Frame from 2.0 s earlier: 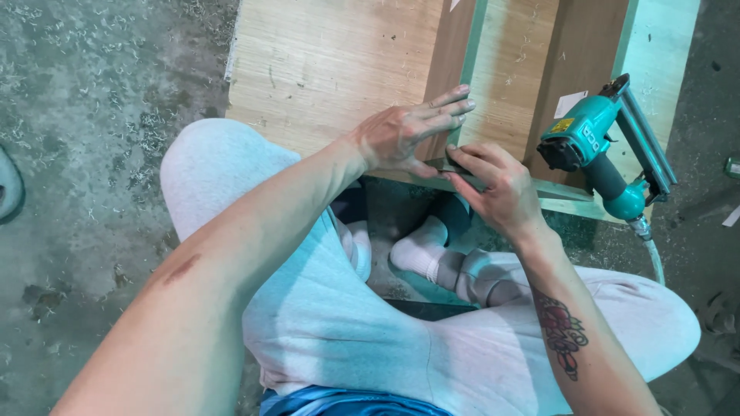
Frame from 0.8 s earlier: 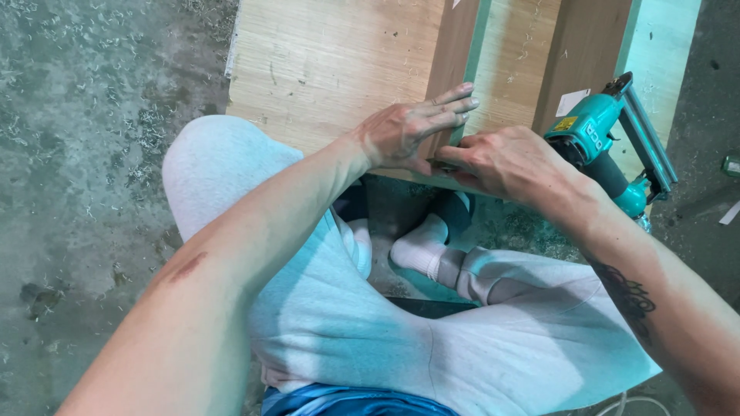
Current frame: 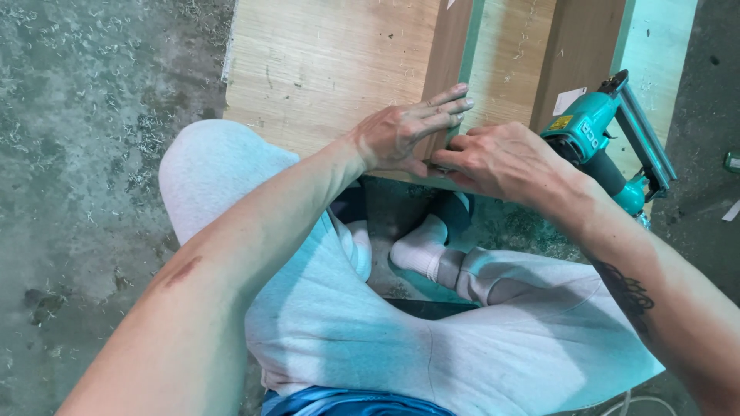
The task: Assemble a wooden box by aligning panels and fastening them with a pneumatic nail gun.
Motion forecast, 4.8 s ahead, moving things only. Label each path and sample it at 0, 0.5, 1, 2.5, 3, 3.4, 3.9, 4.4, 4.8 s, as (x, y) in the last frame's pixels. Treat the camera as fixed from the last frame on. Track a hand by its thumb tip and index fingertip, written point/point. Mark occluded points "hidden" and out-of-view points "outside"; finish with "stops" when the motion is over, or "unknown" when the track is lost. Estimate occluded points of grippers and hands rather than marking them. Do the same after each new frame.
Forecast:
right hand: (449, 172)/(450, 165) (452, 172)/(454, 167) (453, 171)/(456, 163) (452, 173)/(453, 163) (453, 173)/(453, 164) (455, 174)/(454, 162) (453, 174)/(454, 161) (452, 174)/(455, 162) (540, 117)/(549, 106)

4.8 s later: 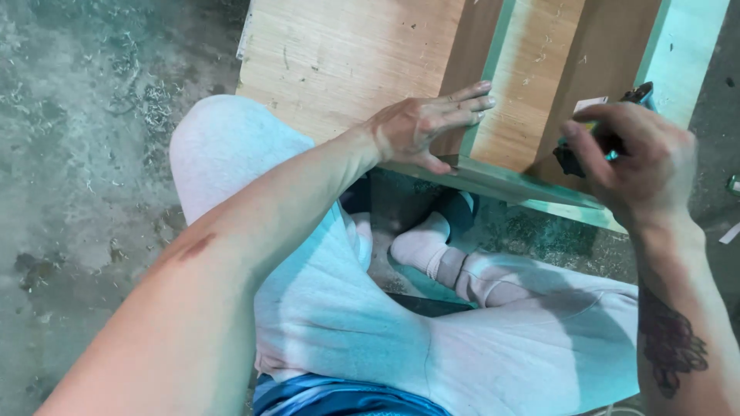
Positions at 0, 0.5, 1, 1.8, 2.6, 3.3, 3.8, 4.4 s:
teal pneumatic nail gun: (607, 136) (601, 141) (620, 147) (474, 242) (469, 235) (469, 234) (469, 234) (638, 213)
right hand: (570, 123)/(582, 113) (581, 181)/(640, 131) (600, 180)/(634, 129) (479, 260)/(478, 225) (474, 246)/(478, 214) (471, 248)/(474, 216) (470, 250)/(475, 226) (629, 222)/(651, 197)

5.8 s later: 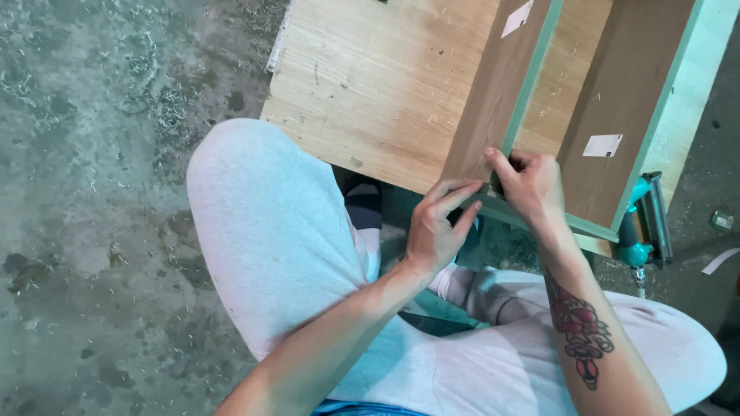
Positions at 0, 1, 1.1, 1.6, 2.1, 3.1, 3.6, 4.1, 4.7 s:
teal pneumatic nail gun: (639, 222) (639, 222) (639, 222) (639, 222) (639, 222) (639, 222) (639, 222) (659, 214) (659, 214)
left hand: (481, 205)/(483, 185) (446, 198)/(449, 186) (447, 198)/(451, 188) (449, 197)/(452, 188) (450, 196)/(451, 188) (448, 205)/(457, 191) (439, 203)/(450, 193) stops
right hand: (488, 154)/(498, 183) (478, 184)/(488, 184) (478, 181)/(488, 177) (482, 180)/(490, 176) (482, 181)/(494, 180) (666, 226)/(710, 197) (628, 274)/(673, 242) (609, 254)/(630, 223) (628, 250)/(660, 232)

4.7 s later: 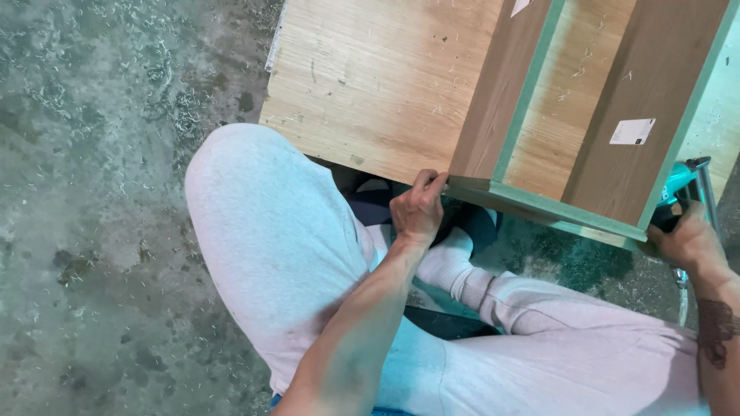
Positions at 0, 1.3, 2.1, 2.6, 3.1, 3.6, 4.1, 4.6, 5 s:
teal pneumatic nail gun: (684, 196) (542, 284) (467, 229) (465, 226) (465, 224) (467, 224) (465, 223) stops
left hand: (434, 184)/(446, 176) (442, 173)/(436, 171) (449, 172)/(450, 169) (454, 173)/(445, 170) (452, 173)/(443, 172) (452, 173)/(443, 171) (451, 172)/(442, 172) (451, 171)/(441, 170) (447, 170)/(446, 157)
right hand: (650, 234)/(688, 214) (518, 296)/(553, 254) (473, 268)/(475, 219) (470, 260)/(474, 216) (465, 265)/(477, 218) (464, 259)/(477, 222) (461, 260)/(475, 223) (461, 260)/(473, 224) (464, 266)/(472, 221)

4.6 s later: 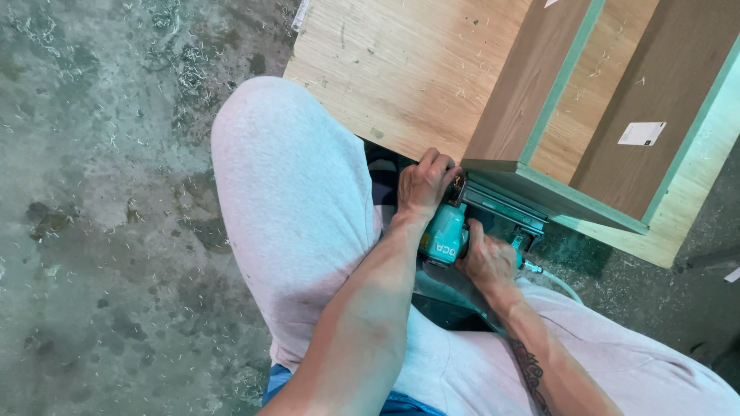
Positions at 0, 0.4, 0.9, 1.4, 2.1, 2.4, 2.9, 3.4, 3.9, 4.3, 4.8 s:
left hand: (459, 170)/(449, 169) (456, 169)/(455, 156) (444, 179)/(460, 158) (454, 133)/(464, 108) (453, 173)/(462, 136) (448, 173)/(449, 134) (448, 173)/(450, 133) (454, 142)/(462, 111) (441, 130)/(450, 116) (445, 170)/(442, 140) (448, 178)/(454, 163)

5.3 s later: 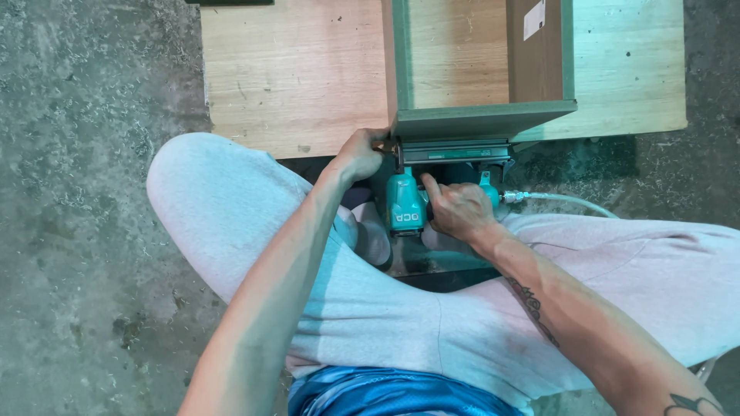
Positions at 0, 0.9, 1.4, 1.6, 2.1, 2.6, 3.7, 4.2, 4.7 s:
teal pneumatic nail gun: (434, 187) (433, 186) (431, 187) (432, 187) (432, 187) (430, 187) (523, 197) (680, 102) (645, 77)
left hand: (387, 154)/(396, 132) (383, 150)/(397, 131) (379, 150)/(394, 131) (381, 150)/(394, 131) (377, 151)/(393, 129) (378, 150)/(394, 128) (393, 161)/(391, 143) (394, 143)/(399, 117) (414, 139)/(410, 116)
right hand: (440, 216)/(428, 176) (435, 217)/(432, 187) (436, 216)/(428, 178) (435, 213)/(427, 179) (435, 212)/(428, 177) (437, 213)/(427, 174) (530, 225)/(517, 197) (645, 124)/(668, 98) (633, 31)/(672, 3)

